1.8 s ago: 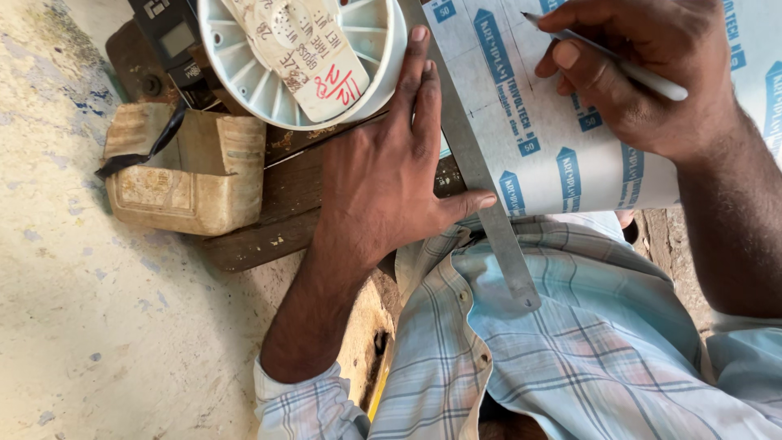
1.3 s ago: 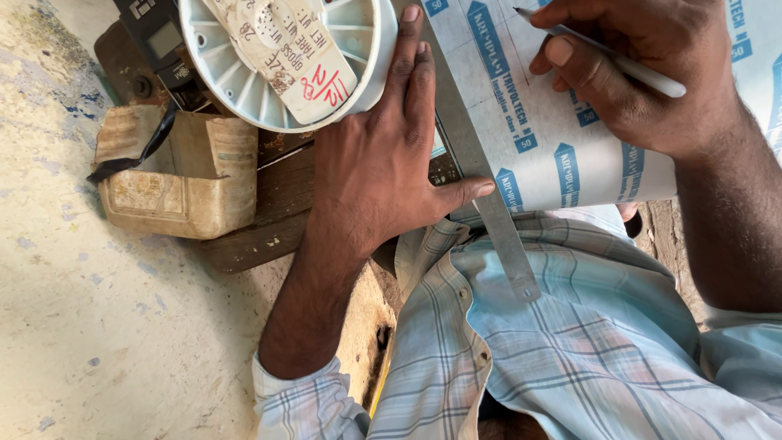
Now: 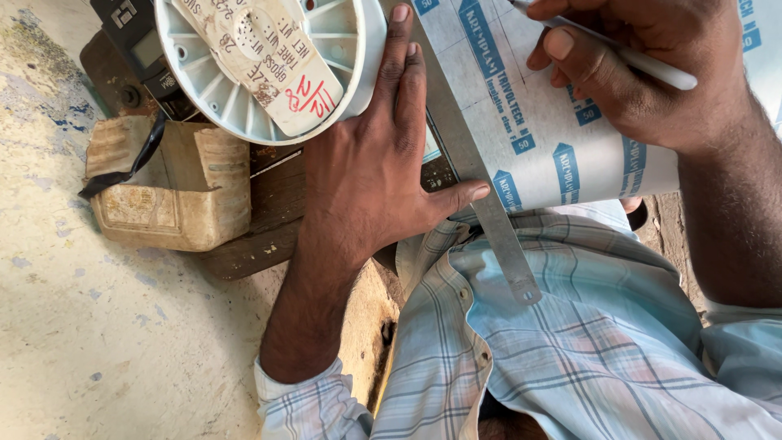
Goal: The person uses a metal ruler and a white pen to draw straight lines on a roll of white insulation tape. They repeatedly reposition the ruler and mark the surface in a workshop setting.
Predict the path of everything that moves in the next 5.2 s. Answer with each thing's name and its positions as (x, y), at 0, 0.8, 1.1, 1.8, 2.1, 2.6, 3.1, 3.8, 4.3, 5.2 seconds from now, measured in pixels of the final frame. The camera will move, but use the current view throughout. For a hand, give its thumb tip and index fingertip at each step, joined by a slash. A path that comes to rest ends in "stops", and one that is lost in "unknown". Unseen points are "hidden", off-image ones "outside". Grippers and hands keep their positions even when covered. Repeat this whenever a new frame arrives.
right hand: (565, 38)/(549, 18) (568, 40)/(551, 18) (570, 39)/(550, 18) (565, 38)/(549, 19) (566, 43)/(550, 20) (567, 42)/(551, 19) (564, 43)/(546, 21) (567, 43)/(548, 17) (570, 42)/(557, 21) (542, 28)/(524, 6)

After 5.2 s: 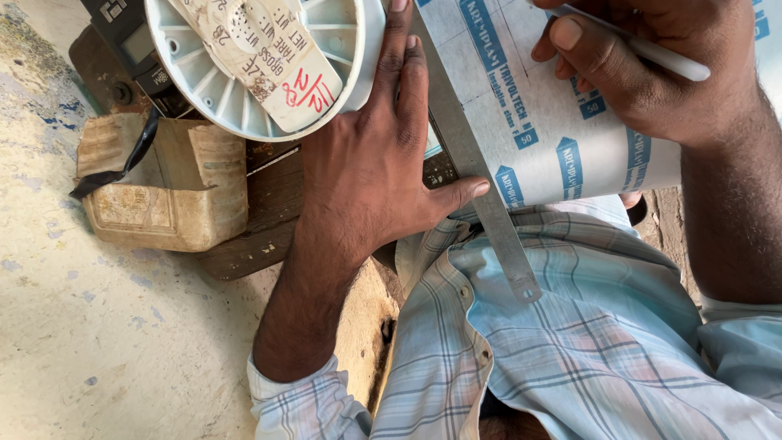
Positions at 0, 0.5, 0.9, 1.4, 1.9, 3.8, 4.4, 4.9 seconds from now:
white pen: (617, 35) (612, 37) (611, 39) (612, 38) (608, 37) hidden (532, 70) (532, 96)
right hand: (544, 19)/outside (559, 33)/(545, 11) (569, 39)/(553, 16) (567, 37)/(550, 13) (557, 30)/(542, 13) unknown

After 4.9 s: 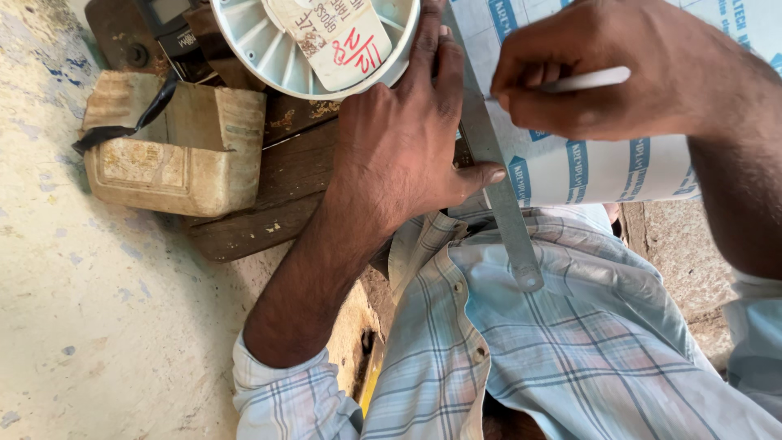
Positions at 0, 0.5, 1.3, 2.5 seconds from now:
white pen: (560, 86) (551, 52) (688, 16) outside
metal ruler: (477, 115) (476, 119) (466, 125) (434, 94)
left hand: (486, 176)/(437, 31) (487, 178)/(439, 28) (490, 173)/(425, 42) (441, 138)/(390, 60)
right hand: (499, 95)/(499, 85) (489, 65)/(488, 53) (636, 13)/outside (761, 102)/(747, 51)

